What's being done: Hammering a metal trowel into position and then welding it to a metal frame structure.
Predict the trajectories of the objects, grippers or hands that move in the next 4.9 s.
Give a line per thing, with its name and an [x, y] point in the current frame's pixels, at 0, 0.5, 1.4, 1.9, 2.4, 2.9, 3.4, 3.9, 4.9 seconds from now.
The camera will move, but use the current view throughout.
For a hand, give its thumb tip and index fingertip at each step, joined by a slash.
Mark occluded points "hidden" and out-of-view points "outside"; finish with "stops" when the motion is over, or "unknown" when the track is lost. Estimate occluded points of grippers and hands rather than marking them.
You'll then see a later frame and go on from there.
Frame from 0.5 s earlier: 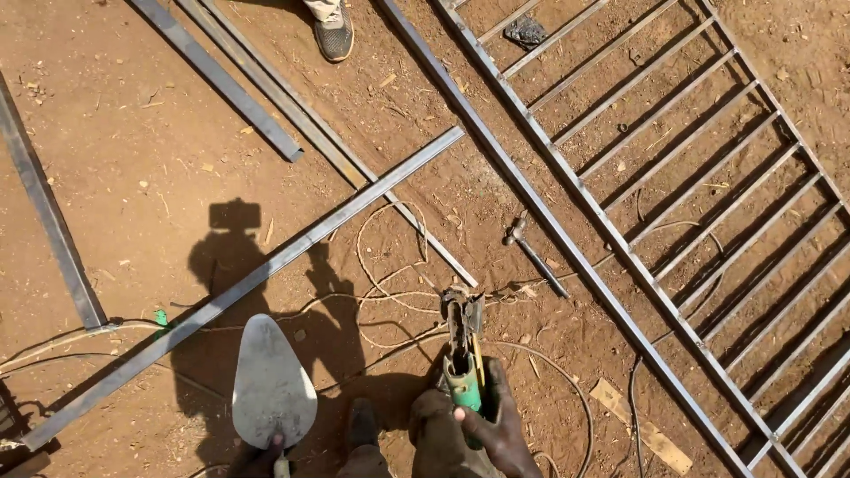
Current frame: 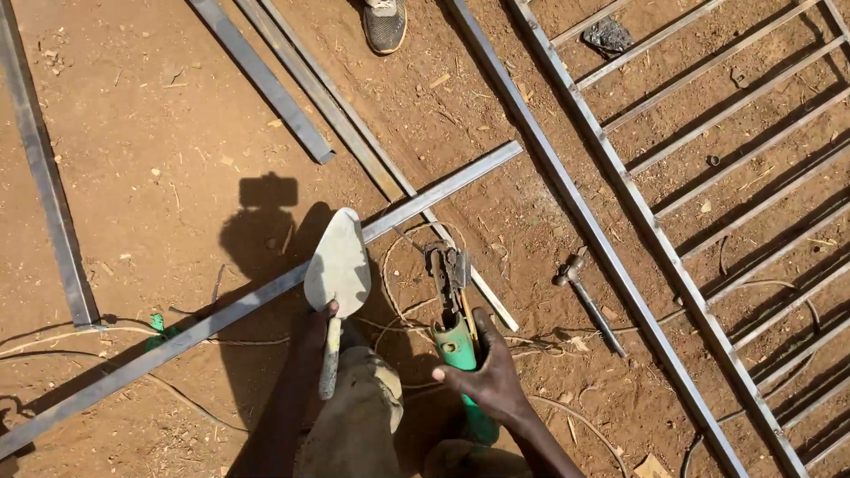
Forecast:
metal masonry trowel: [337, 283] [314, 263] [303, 257] [301, 254] [299, 250] [299, 256] stops
green welding electrode holder: [458, 348] [392, 272] [357, 312] [360, 314] [343, 317] [352, 323] [356, 323] [349, 324] [359, 319]
left hand: [337, 303]/[326, 316] [316, 277]/[313, 287] [308, 293]/[312, 300] [319, 291]/[320, 303] [313, 288]/[320, 295] [323, 291]/[315, 299] [317, 290]/[316, 303] [314, 293]/[314, 303] [307, 293]/[313, 303]
right hand: [438, 373]/[482, 304] [371, 284]/[391, 254] [338, 319]/[350, 288] [339, 320]/[358, 281] [329, 317]/[330, 298] [325, 320]/[350, 279] [333, 323]/[356, 282] [318, 319]/[350, 281] [343, 322]/[345, 293]

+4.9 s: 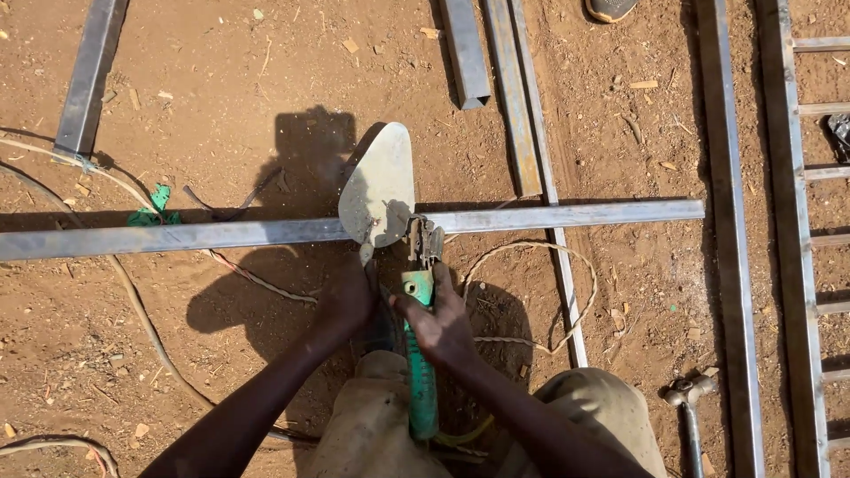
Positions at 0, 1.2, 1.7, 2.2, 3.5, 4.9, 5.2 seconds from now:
right hand: [399, 319]/[417, 281] [380, 304]/[420, 272] [368, 303]/[421, 273] [382, 306]/[423, 271] [373, 301]/[423, 268] stops

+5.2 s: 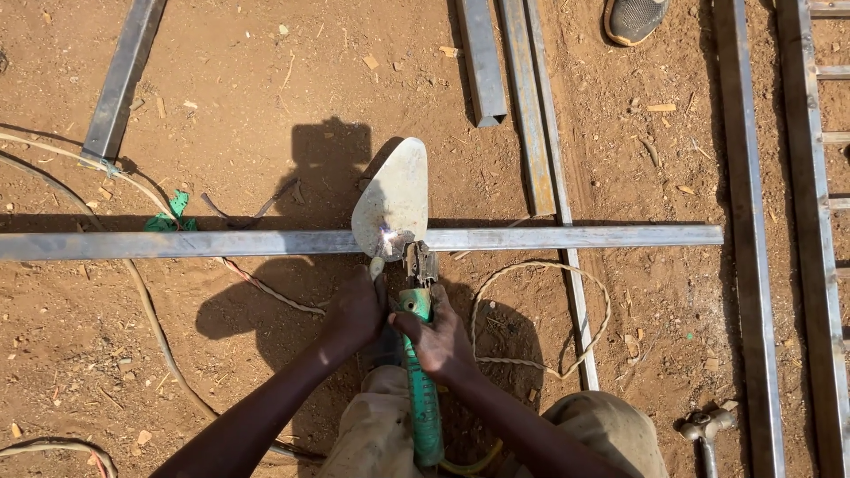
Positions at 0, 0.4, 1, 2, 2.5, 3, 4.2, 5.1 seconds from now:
green welding electrode holder: [420, 349] [422, 345] [421, 353] [425, 348] [428, 282] hidden [425, 343] [423, 342]
left hand: [387, 281]/[375, 293] [386, 279]/[374, 292] [384, 277]/[375, 291] [387, 278]/[379, 293] [423, 249]/[409, 294] [654, 268]/[624, 281] [387, 259]/[391, 286] [391, 261]/[387, 284]
right hand: [386, 309]/[436, 282] [408, 295]/[432, 291] [379, 312]/[431, 288] [397, 304]/[435, 289] [429, 268]/[460, 259] [779, 323]/[784, 341] [418, 305]/[446, 290] [405, 302]/[443, 292]

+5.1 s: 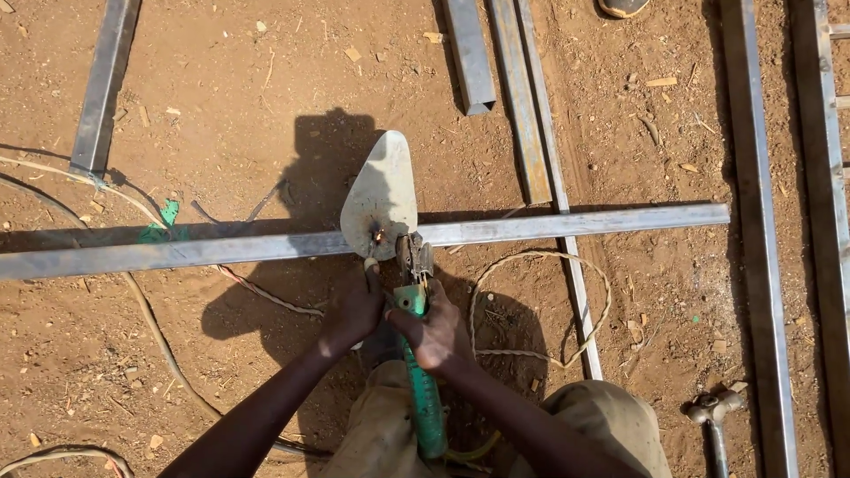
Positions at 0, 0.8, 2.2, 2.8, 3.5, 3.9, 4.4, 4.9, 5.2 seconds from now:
left hand: [377, 265]/[377, 288] [376, 268]/[370, 273] [376, 275]/[375, 283] [384, 292]/[375, 270] [386, 300]/[371, 285] [370, 277]/[372, 294] [373, 279]/[375, 297] [376, 275]/[372, 283] [374, 275]/[375, 289]
right hand: [397, 305]/[438, 289] [391, 285]/[429, 293] [377, 322]/[415, 297] [386, 309]/[406, 294] [372, 319]/[403, 296] [368, 315]/[413, 291] [374, 323]/[411, 297] [389, 333]/[384, 318] [380, 312]/[407, 286]

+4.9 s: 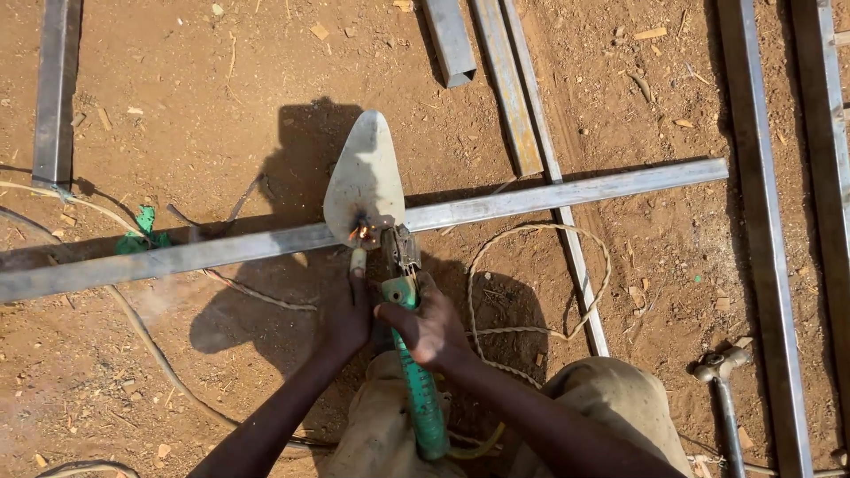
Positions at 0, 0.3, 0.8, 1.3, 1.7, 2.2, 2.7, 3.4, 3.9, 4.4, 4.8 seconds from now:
left hand: [361, 264]/[359, 272] [359, 263]/[363, 278] [364, 271]/[363, 285] [356, 265]/[363, 282] [360, 266]/[361, 277] [358, 265]/[360, 274] [359, 269]/[365, 283] [364, 269]/[364, 278] [366, 268]/[366, 275] [366, 267]/[366, 291] [365, 268]/[368, 274]
right hand: [382, 321]/[376, 306] [367, 302]/[395, 272] [405, 276]/[412, 289] [350, 296]/[403, 266] [351, 305]/[407, 271] [366, 308]/[415, 278] [370, 310]/[416, 281] [374, 306]/[417, 281] [355, 290]/[399, 268] [363, 286]/[411, 259] [348, 283]/[399, 252]

